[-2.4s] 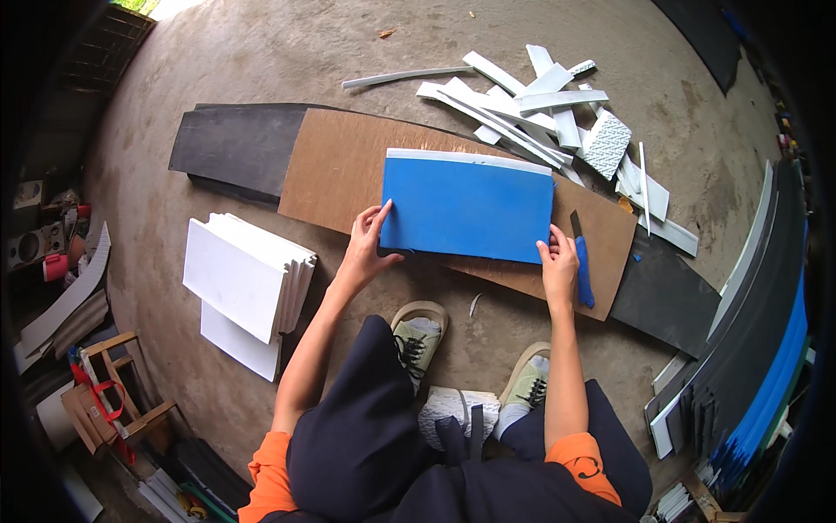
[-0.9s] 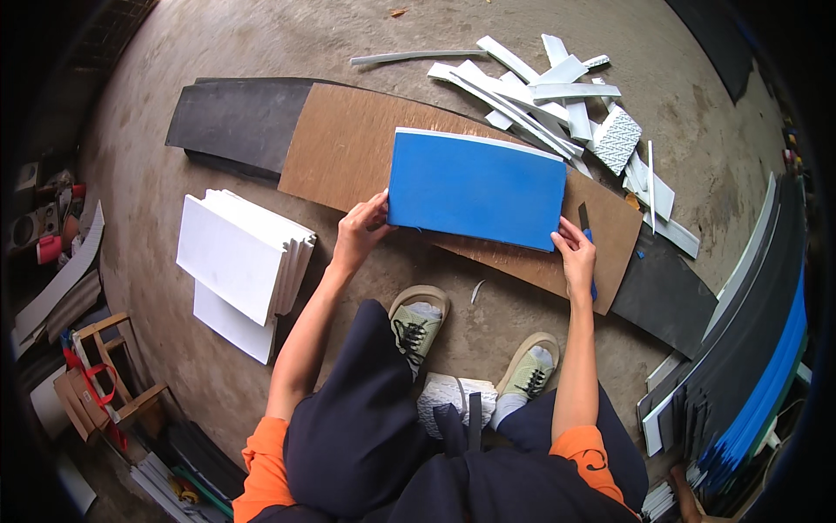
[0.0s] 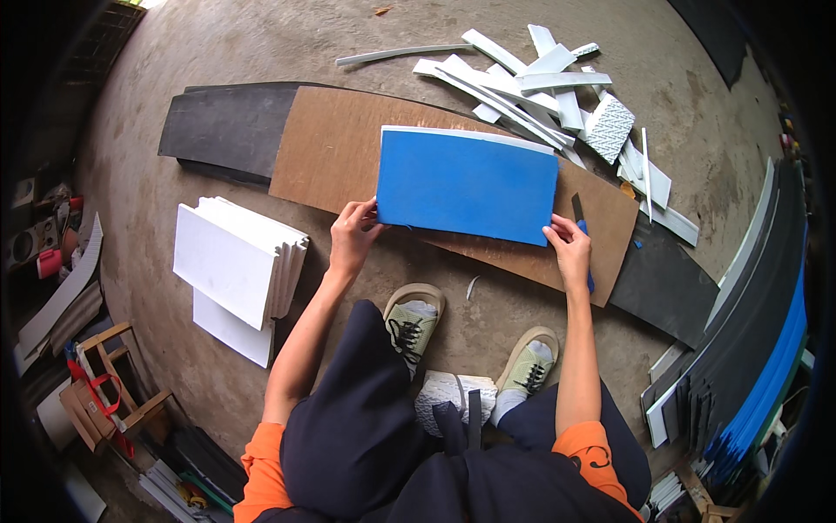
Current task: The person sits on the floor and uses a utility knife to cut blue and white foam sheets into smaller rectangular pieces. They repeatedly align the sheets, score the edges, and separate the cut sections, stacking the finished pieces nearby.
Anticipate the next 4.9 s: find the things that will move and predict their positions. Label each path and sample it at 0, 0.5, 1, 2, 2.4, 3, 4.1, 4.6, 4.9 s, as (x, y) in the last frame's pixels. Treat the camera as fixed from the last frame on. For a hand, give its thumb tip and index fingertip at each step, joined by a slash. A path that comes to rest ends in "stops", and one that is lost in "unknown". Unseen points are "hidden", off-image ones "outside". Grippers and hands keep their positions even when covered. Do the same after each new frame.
blue foam sheet: (466, 186) (465, 184) (469, 181) (483, 68) (477, 105) (467, 172) (471, 172) stops
white foam sheet: (470, 135) (469, 135) (472, 131) (449, 135) (560, 77) (515, 176) (520, 167) stops
blue utility knife: (583, 231) (583, 231) (583, 231) (583, 231) (583, 231) (577, 214) (534, 181) stops
left hand: (382, 224)/(379, 198) (387, 221)/(378, 199) (392, 208)/(378, 197) (363, 73)/(354, 75) (437, 149)/(425, 129) (435, 187)/(427, 173) (428, 263)/(433, 210) (428, 261)/(433, 211) (438, 238)/(426, 190)
right hand: (545, 229)/(553, 216) (542, 230)/(552, 215) (541, 222)/(552, 210) (617, 197)/(605, 185) (583, 234)/(566, 223) (572, 227)/(584, 221) (508, 193)/(524, 190) stops

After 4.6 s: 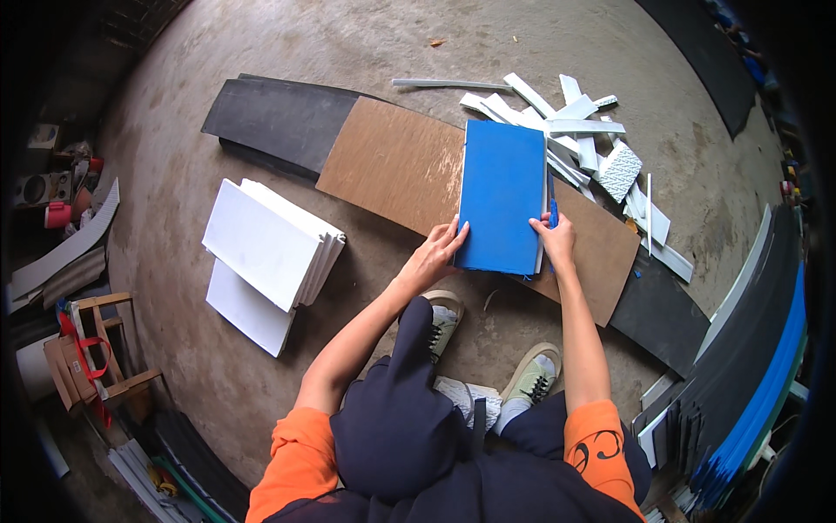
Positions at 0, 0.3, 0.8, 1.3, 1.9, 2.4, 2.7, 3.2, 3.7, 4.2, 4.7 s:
white foam sheet: (545, 196) (547, 198) (548, 198) (544, 202) (542, 201) (542, 206) (545, 209) (541, 219) (544, 223) (547, 211) (542, 223)
blue utility knife: (553, 212) (554, 215) (556, 217) (553, 221) (549, 219) (562, 221) (562, 217) (548, 158) (548, 167) (529, 294) (548, 153)
left hand: (455, 271)/(469, 225) (469, 250)/(465, 206) (481, 207)/(466, 162) (475, 191)/(503, 124) (492, 275)/(500, 224) (494, 242)/(499, 202) (500, 234)/(509, 168) (497, 242)/(506, 170) (506, 245)/(514, 170) (507, 241)/(514, 166) (510, 247)/(516, 172)
right hand: (532, 220)/(544, 220) (534, 222)/(547, 221) (534, 223)/(546, 221) (531, 225)/(544, 223) (529, 222)/(540, 221) (559, 219)/(550, 226) (561, 217)/(551, 233) (544, 161)/(551, 165) (543, 174)/(545, 175) (529, 302)/(533, 307) (547, 157)/(553, 163)

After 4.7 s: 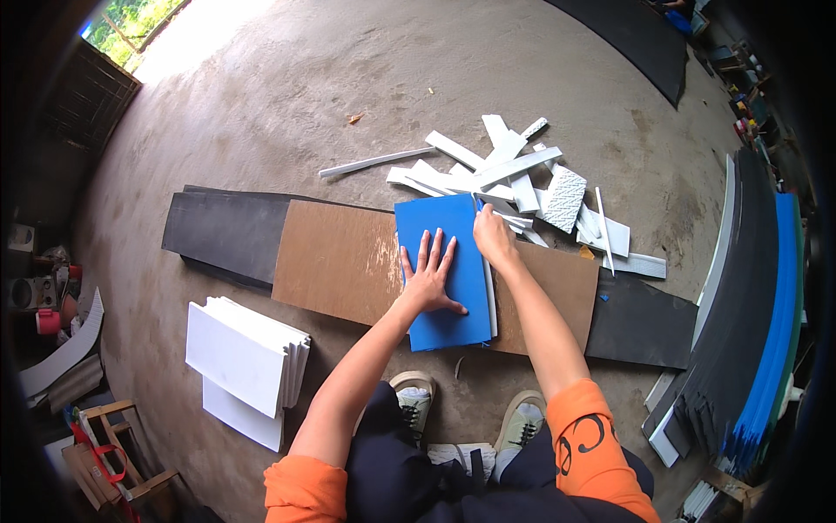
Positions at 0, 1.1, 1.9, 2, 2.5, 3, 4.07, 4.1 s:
blue foam sheet: (444, 271) (447, 269) (443, 270) (444, 269) (446, 271) (440, 268) (367, 261) (367, 261)
white foam sheet: (490, 282) (489, 265) (484, 260) (486, 267) (489, 271) (483, 256) (510, 330) (509, 330)
blue utility knife: (481, 209) (505, 247) (489, 295) (490, 336) (517, 293) (515, 288) (585, 355) (586, 355)
left hand: (464, 314)/(453, 239) (463, 310)/(451, 235) (463, 310)/(451, 236) (463, 308)/(449, 234) (458, 295)/(451, 237) (483, 283)/(444, 230) (543, 299)/(548, 271) (543, 300)/(548, 272)
right hand: (480, 213)/(489, 216) (502, 258)/(509, 261) (491, 307)/(496, 303) (493, 340)/(498, 337) (504, 300)/(513, 297) (489, 296)/(502, 291) (567, 366)/(575, 352) (569, 365)/(574, 355)

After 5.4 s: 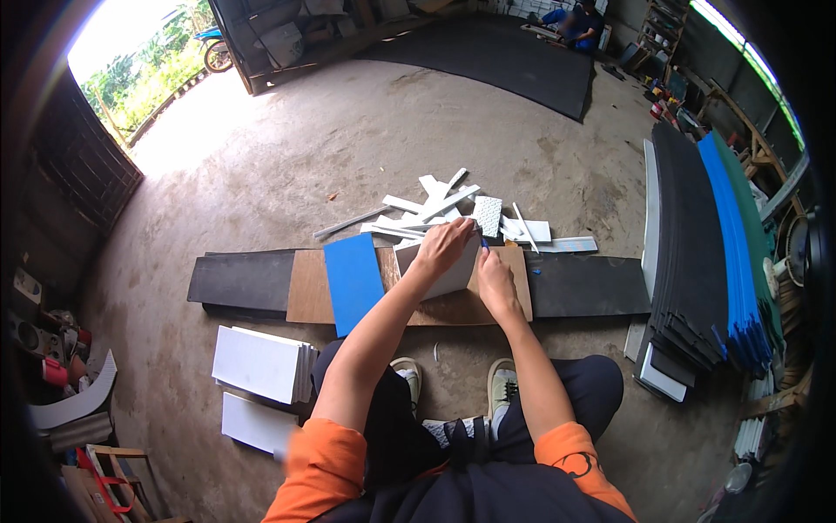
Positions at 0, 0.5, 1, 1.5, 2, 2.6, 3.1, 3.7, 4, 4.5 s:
left hand: (465, 237)/(465, 228) (465, 242)/(465, 235) (469, 246)/(469, 234) (469, 248)/(469, 237) (468, 248)/(466, 233) (465, 245)/(462, 237) (477, 249)/(472, 231) stops
right hand: (483, 250)/(489, 262) (484, 256)/(490, 270) (484, 264)/(490, 275) (486, 265)/(489, 279) (486, 267)/(489, 282) (480, 266)/(484, 279) (479, 271)/(485, 272) (480, 272)/(488, 270) (478, 272)/(484, 272) (475, 276)/(482, 277)

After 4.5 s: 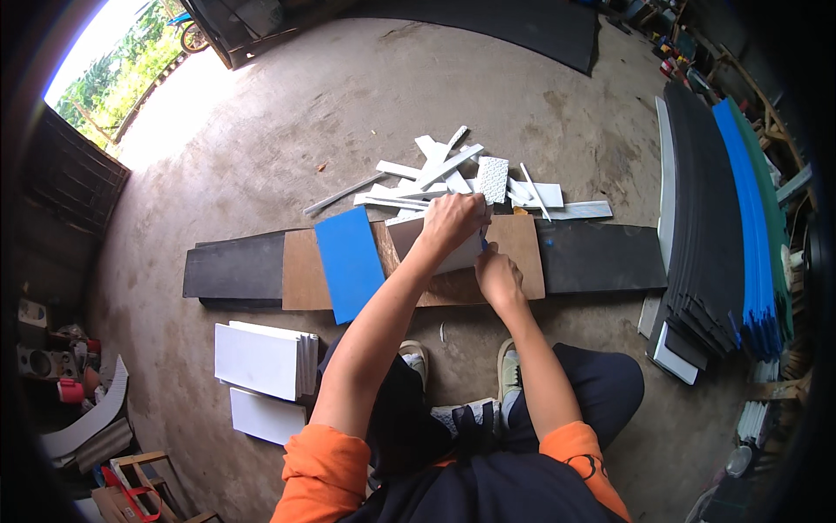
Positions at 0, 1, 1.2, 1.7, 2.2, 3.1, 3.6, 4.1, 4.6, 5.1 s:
white foam sheet: (438, 245) (440, 228) (439, 227) (432, 224) (431, 229) (343, 215) (255, 282) (257, 371) (255, 359) (255, 359)
blue utility knife: (485, 245) hidden hidden (523, 285) (544, 194) (479, 247) (471, 251) stops
left hand: (486, 222)/(476, 208) (489, 216)/(474, 206) (487, 215)/(473, 205) (458, 190)/(440, 179) (372, 163)/(370, 160) (315, 262)/(309, 255) (291, 335)/(273, 328) (295, 392)/(276, 395) (375, 308)/(366, 291) (391, 313)/(384, 297)
right hand: (484, 256)/(491, 255) (470, 279)/(478, 279) (470, 287)/(476, 288) (516, 281)/(520, 285) (528, 203)/(538, 198) (448, 250)/(450, 237) (316, 279)/(307, 264) (301, 340)/(290, 320) (441, 262)/(437, 262) (489, 275)/(481, 277)

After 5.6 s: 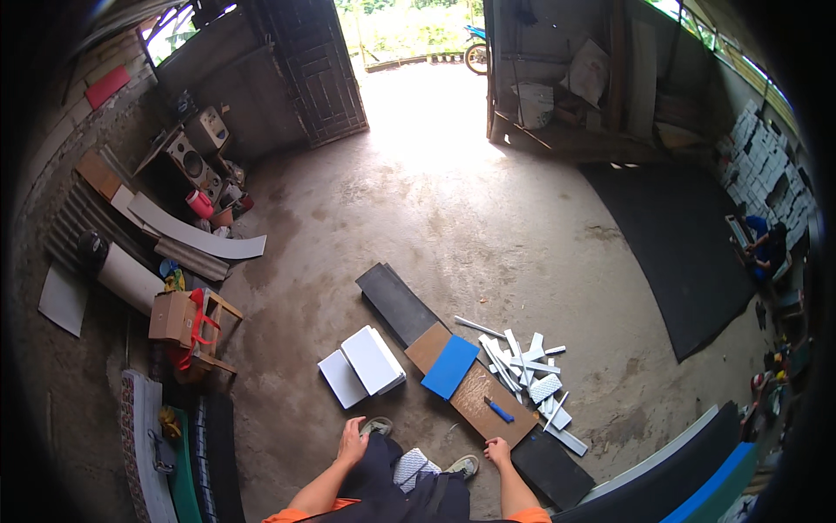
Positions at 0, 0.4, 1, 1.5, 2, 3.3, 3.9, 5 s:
left hand: (369, 433)/(365, 418) (310, 420)/(295, 406) (237, 407)/(228, 402) (225, 330)/(223, 324) (254, 246)/(255, 241) (424, 136)/(425, 138) (510, 113)/(513, 114) (595, 106)/(595, 107)
right hand: (493, 444)/(489, 443) (456, 407)/(453, 406) (303, 372)/(302, 373) (313, 337)/(312, 336) (326, 260)/(326, 261) (474, 171)/(473, 174) (532, 159)/(531, 159) (615, 130)/(613, 130)

